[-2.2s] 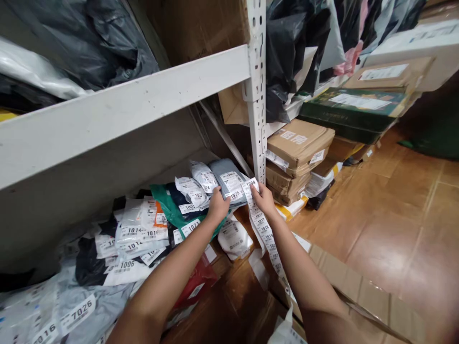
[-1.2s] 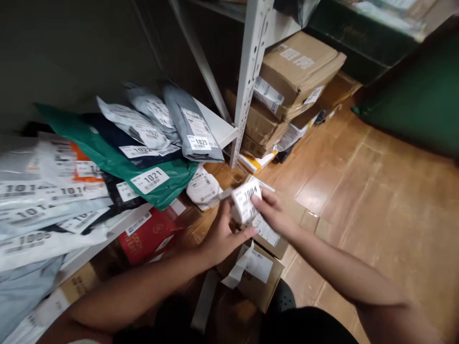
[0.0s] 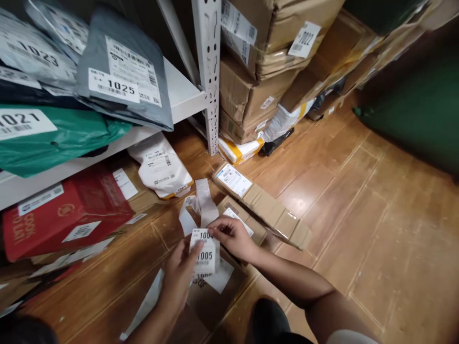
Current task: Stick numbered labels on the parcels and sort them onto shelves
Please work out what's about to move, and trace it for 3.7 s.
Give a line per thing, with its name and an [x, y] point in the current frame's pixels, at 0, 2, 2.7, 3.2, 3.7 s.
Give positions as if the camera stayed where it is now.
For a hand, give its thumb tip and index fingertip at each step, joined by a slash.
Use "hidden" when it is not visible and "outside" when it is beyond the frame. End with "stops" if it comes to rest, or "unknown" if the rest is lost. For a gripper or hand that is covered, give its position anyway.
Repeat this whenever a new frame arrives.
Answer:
strip of numbered labels: [204, 256] outside outside outside outside
left hand: [200, 241]/[200, 243] outside [218, 311]/[221, 312] outside outside
right hand: [207, 233]/[206, 233] [284, 278]/[278, 277] [223, 319]/[227, 309] [245, 302]/[246, 299] [254, 256]/[261, 248]

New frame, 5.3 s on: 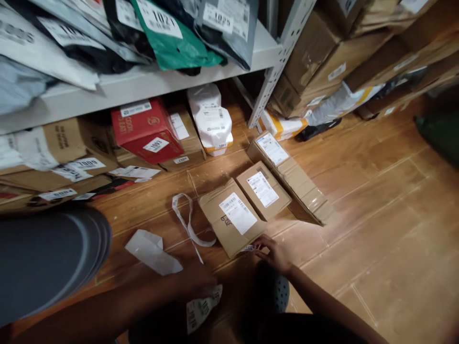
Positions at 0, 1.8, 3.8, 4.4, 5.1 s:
strip of numbered labels: [203, 308] [218, 177] [110, 299] [113, 293] [123, 303]
small cardboard box: [263, 189] [263, 189] [202, 131] [202, 143] [186, 131]
wide cardboard box with black logo: [231, 217] [206, 123] [206, 239] stops
left hand: [214, 291]/[211, 289] [193, 148]/[197, 146] [138, 268]/[152, 251] [133, 254]/[148, 243] [144, 254]/[157, 242]
right hand: [253, 250]/[254, 248] [230, 154]/[240, 133] [208, 149]/[227, 133] [190, 180]/[207, 148] [176, 176]/[181, 140]

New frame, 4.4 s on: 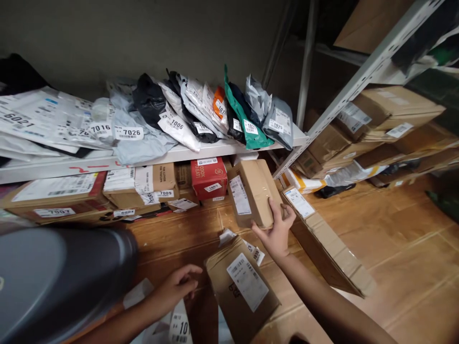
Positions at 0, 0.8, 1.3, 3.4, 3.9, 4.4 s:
strip of numbered labels: [178, 325] [192, 338] [173, 320] hidden hidden [265, 283]
small cardboard box: [254, 193] [244, 184] [238, 181] [240, 171] stops
left hand: [199, 285]/[203, 277] [214, 285]/[216, 277] [194, 276]/[198, 270] unknown
right hand: [253, 223]/[270, 201] [240, 217]/[250, 191] [245, 209]/[241, 168] [268, 217]/[273, 221] unknown

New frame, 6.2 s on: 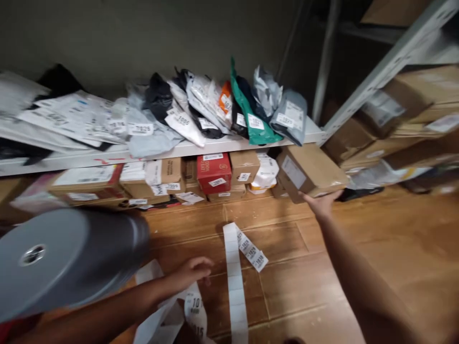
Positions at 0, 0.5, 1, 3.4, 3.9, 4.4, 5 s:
strip of numbered labels: [195, 311] [203, 295] [219, 276] hidden hidden hidden hidden
left hand: [215, 271]/[215, 268] [221, 264]/[220, 265] [235, 248]/[235, 248] unknown

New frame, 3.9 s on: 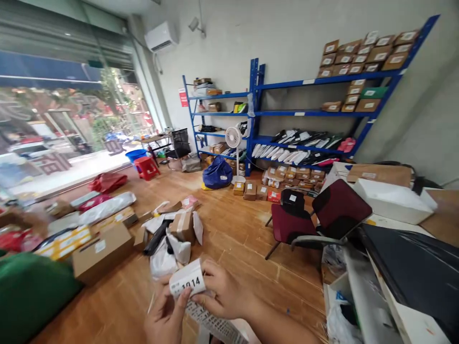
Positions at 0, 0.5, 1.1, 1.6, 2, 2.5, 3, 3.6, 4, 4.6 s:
strip of numbered labels: [188, 284] [235, 172] [260, 143] [282, 136] [287, 129] [288, 139] [286, 147] [287, 149] [286, 149] [280, 149]
left hand: [188, 287]/[181, 283] [237, 163]/[234, 167] [259, 141]/[259, 142] [282, 132]/[282, 133] [287, 126]/[286, 128] [285, 140]/[285, 139] [285, 147]/[286, 147] [287, 147]/[287, 148] [286, 147]/[287, 149] [280, 149]/[281, 150]
right hand: [192, 309]/[189, 296] [238, 172]/[237, 170] [263, 141]/[263, 144] [283, 137]/[285, 139] [289, 130]/[289, 131] [290, 137]/[290, 139] [288, 145]/[288, 147] [288, 147]/[290, 148] [287, 147]/[289, 149] [283, 145]/[284, 145]

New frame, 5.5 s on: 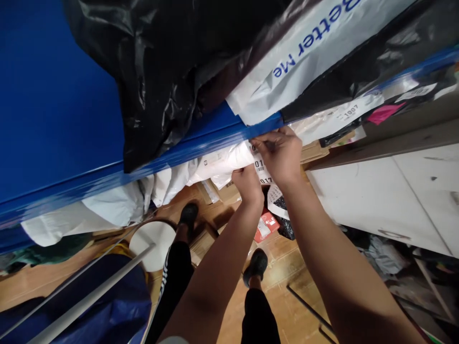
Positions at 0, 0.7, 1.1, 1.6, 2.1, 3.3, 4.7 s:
strip of numbered labels: [263, 172] [223, 175] [231, 175] [239, 177] [245, 199] [187, 190] [193, 172]
left hand: [252, 148]/[252, 148] [222, 167]/[222, 160] [228, 165]/[231, 158] [238, 166]/[240, 164] [239, 200]/[242, 202] [172, 190]/[178, 190] unknown
right hand: [256, 138]/[253, 140] [234, 167]/[223, 158] [227, 155]/[230, 151] [243, 150]/[238, 152] [247, 152]/[240, 154] [195, 159]/[190, 165] [195, 159]/[198, 163]

